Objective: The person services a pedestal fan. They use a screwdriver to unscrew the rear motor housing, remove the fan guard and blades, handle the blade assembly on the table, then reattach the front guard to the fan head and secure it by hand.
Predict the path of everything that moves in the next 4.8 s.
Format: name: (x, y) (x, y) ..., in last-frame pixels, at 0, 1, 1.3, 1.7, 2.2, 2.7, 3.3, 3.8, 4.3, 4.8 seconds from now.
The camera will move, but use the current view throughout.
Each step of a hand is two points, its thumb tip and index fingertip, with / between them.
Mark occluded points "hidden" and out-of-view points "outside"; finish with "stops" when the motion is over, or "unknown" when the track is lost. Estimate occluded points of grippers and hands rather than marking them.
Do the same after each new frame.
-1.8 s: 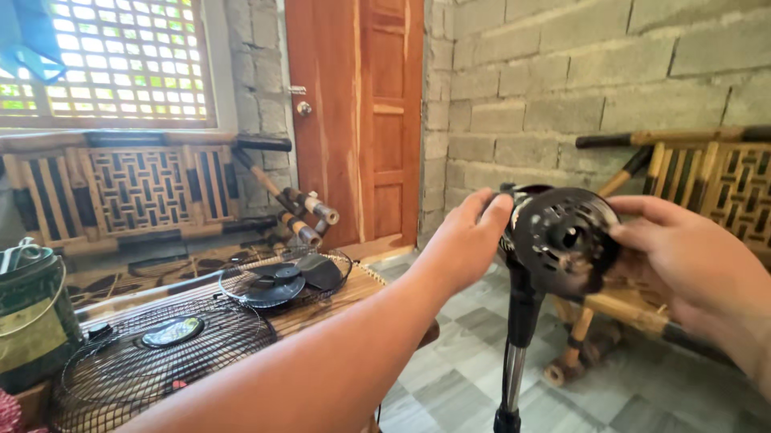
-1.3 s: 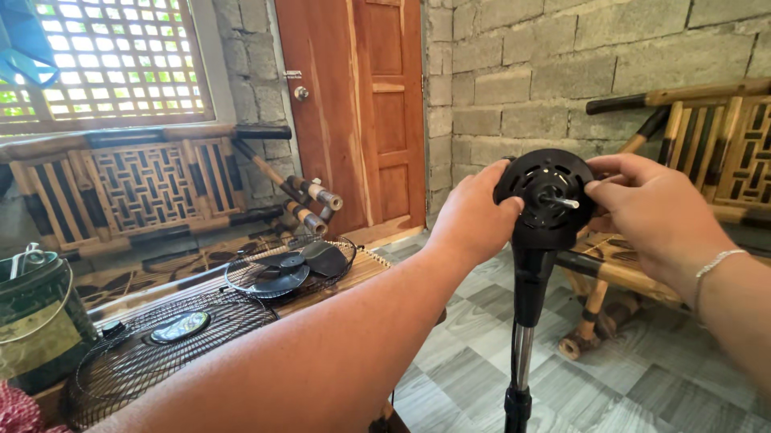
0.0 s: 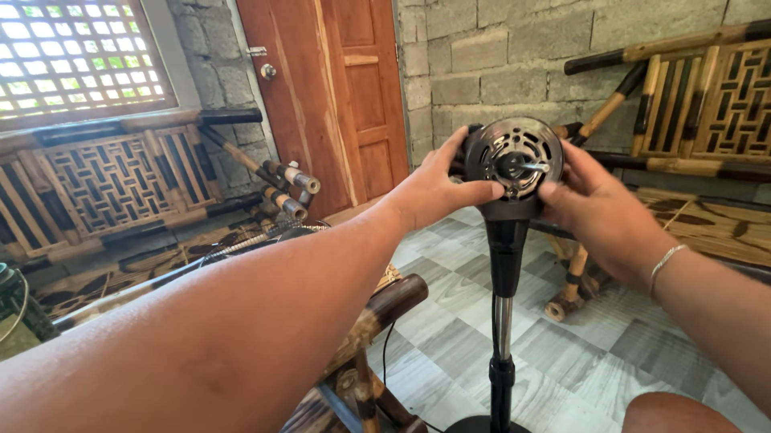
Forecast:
left hand: (497, 195)/(458, 129) (500, 208)/(444, 134) (420, 260)/(387, 221) (265, 308)/(268, 308) (277, 328)/(274, 322) (270, 334)/(272, 329) (269, 332)/(280, 331) (271, 333)/(282, 330) (274, 337)/(288, 335) (267, 341)/(279, 341)
right hand: (544, 187)/(544, 142) (557, 200)/(577, 158) (532, 305)/(526, 306) (336, 331)/(332, 331) (292, 329)/(286, 327) (290, 331)/(284, 324) (301, 327)/(285, 326) (303, 326)/(301, 311) (299, 330)/(298, 315) (303, 328)/(293, 323)

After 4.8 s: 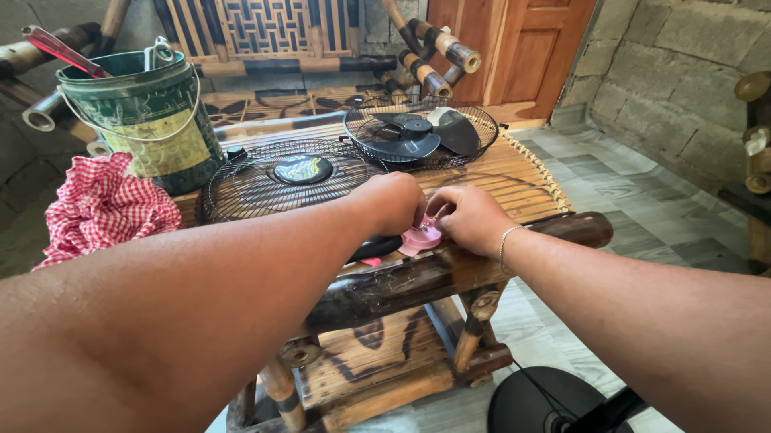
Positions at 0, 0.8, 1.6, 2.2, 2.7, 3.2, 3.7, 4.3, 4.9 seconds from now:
black-handled screwdriver: (373, 249) (373, 249) (373, 249) (373, 249) (319, 266) (312, 280) (617, 252) outside outside
left hand: (402, 223)/(414, 227) (408, 223)/(408, 218) (419, 217)/(408, 206) (402, 159)/(405, 168) (319, 168)/(328, 174) (296, 180)/(304, 183) (416, 159)/(420, 168) (750, 177)/(766, 174) outside
right hand: (441, 224)/(431, 214) (433, 225)/(420, 220) (429, 216)/(430, 212) (402, 170)/(396, 166) (379, 254)/(369, 233) (376, 270)/(372, 239) (621, 279)/(629, 249) outside outside

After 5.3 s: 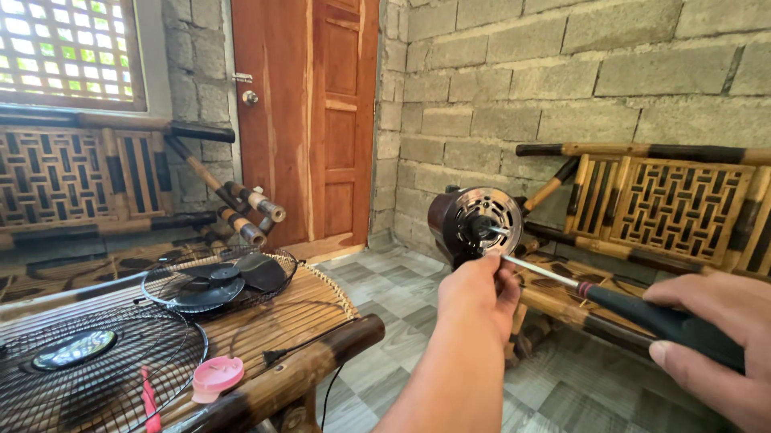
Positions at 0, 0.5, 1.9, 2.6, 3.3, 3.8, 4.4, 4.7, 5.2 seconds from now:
black-handled screwdriver: (614, 301) (618, 284) (579, 256) (592, 270) (580, 257) (588, 263) (591, 271) (589, 266) (589, 254)
left hand: (494, 251)/(498, 253) (511, 235)/(516, 238) (526, 228)/(530, 234) (524, 227)/(526, 235) (516, 231)/(524, 236) (497, 242)/(503, 251) (483, 199)/(483, 189) stops
right hand: (655, 349)/(652, 298) (655, 332)/(659, 286) (603, 262)/(626, 263) (614, 255)/(610, 278) (591, 243)/(577, 262) (588, 245)/(573, 267) (569, 249)/(571, 270) (569, 248)/(570, 269) (553, 239)/(565, 260)

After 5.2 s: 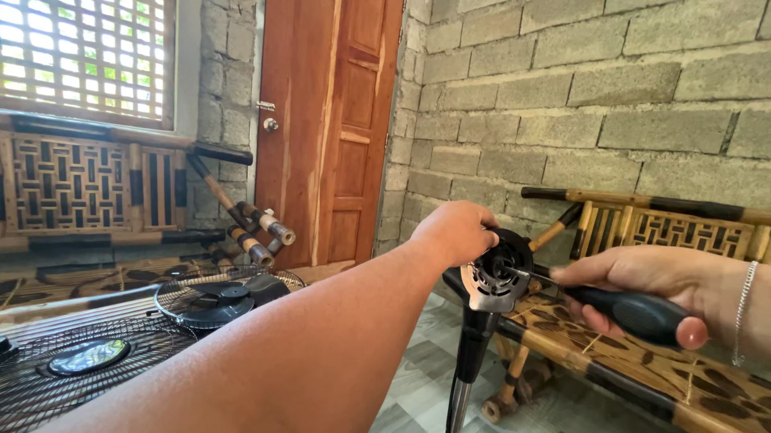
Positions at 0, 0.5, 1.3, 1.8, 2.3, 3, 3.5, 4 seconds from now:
black-handled screwdriver: (596, 298) (601, 300) (601, 323) (596, 288) (589, 342) outside (481, 398) (489, 329)
left hand: (492, 241)/(493, 229) (495, 242)/(495, 230) (495, 241)/(496, 227) (494, 242)/(497, 229) (447, 273)/(458, 271) (430, 390)/(438, 408) (413, 324)/(417, 326) (417, 287)/(419, 283)
right hand: (561, 281)/(573, 303) (555, 282)/(568, 299) (545, 288)/(551, 302) (546, 276)/(529, 286) (514, 281)/(523, 303) outside (452, 368)/(444, 367) (493, 343)/(478, 318)

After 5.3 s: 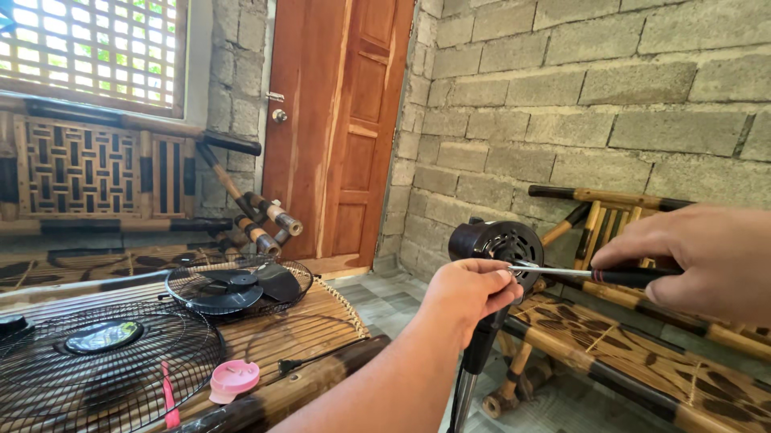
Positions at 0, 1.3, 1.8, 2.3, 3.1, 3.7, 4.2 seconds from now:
black-handled screwdriver: (612, 277) (564, 273) (556, 270) (548, 272) (552, 289) (543, 298) (546, 295)
small metal screw: (511, 269) (493, 259) (492, 257) hidden hidden hidden hidden
left hand: (504, 273)/(508, 271) (491, 266)/(494, 250) (486, 265)/(487, 253) (494, 256)/(476, 253) (504, 249)/(507, 257) (499, 254)/(507, 265) (500, 251)/(502, 261)
right hand: (658, 292)/(602, 269) (600, 280)/(567, 275) (589, 279)/(570, 282) (582, 283)/(568, 282) (529, 264)/(525, 297) (522, 272)/(510, 292) (528, 271)/(518, 283)

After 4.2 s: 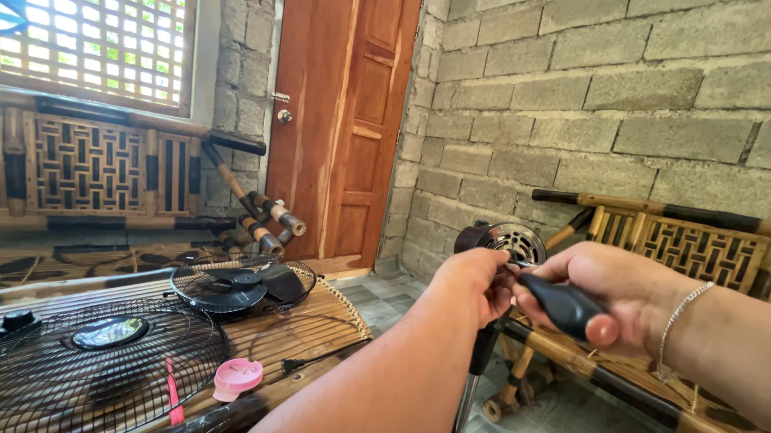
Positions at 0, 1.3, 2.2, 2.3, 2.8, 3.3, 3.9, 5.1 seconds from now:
black pedestal fan: (483, 349) (483, 349) (483, 349) (483, 349) (483, 349) (499, 339) (499, 336) (450, 321)
black-handled screwdriver: (552, 298) (539, 298) (540, 296) (533, 296) (497, 285) (473, 284) hidden (415, 259)
left hand: (505, 254)/(507, 264) (499, 254)/(502, 265) (488, 243)/(495, 287) (497, 246)/(507, 296) (499, 266)/(510, 283) (491, 274)/(489, 281) (477, 291)/(467, 298) (423, 259)/(415, 248)
right hand: (534, 274)/(524, 286) (523, 276)/(511, 288) (524, 270)/(517, 283) (519, 267)/(510, 281) (513, 198)/(513, 192) (481, 219)/(480, 232) (480, 222)/(482, 231) (437, 312)/(444, 302)

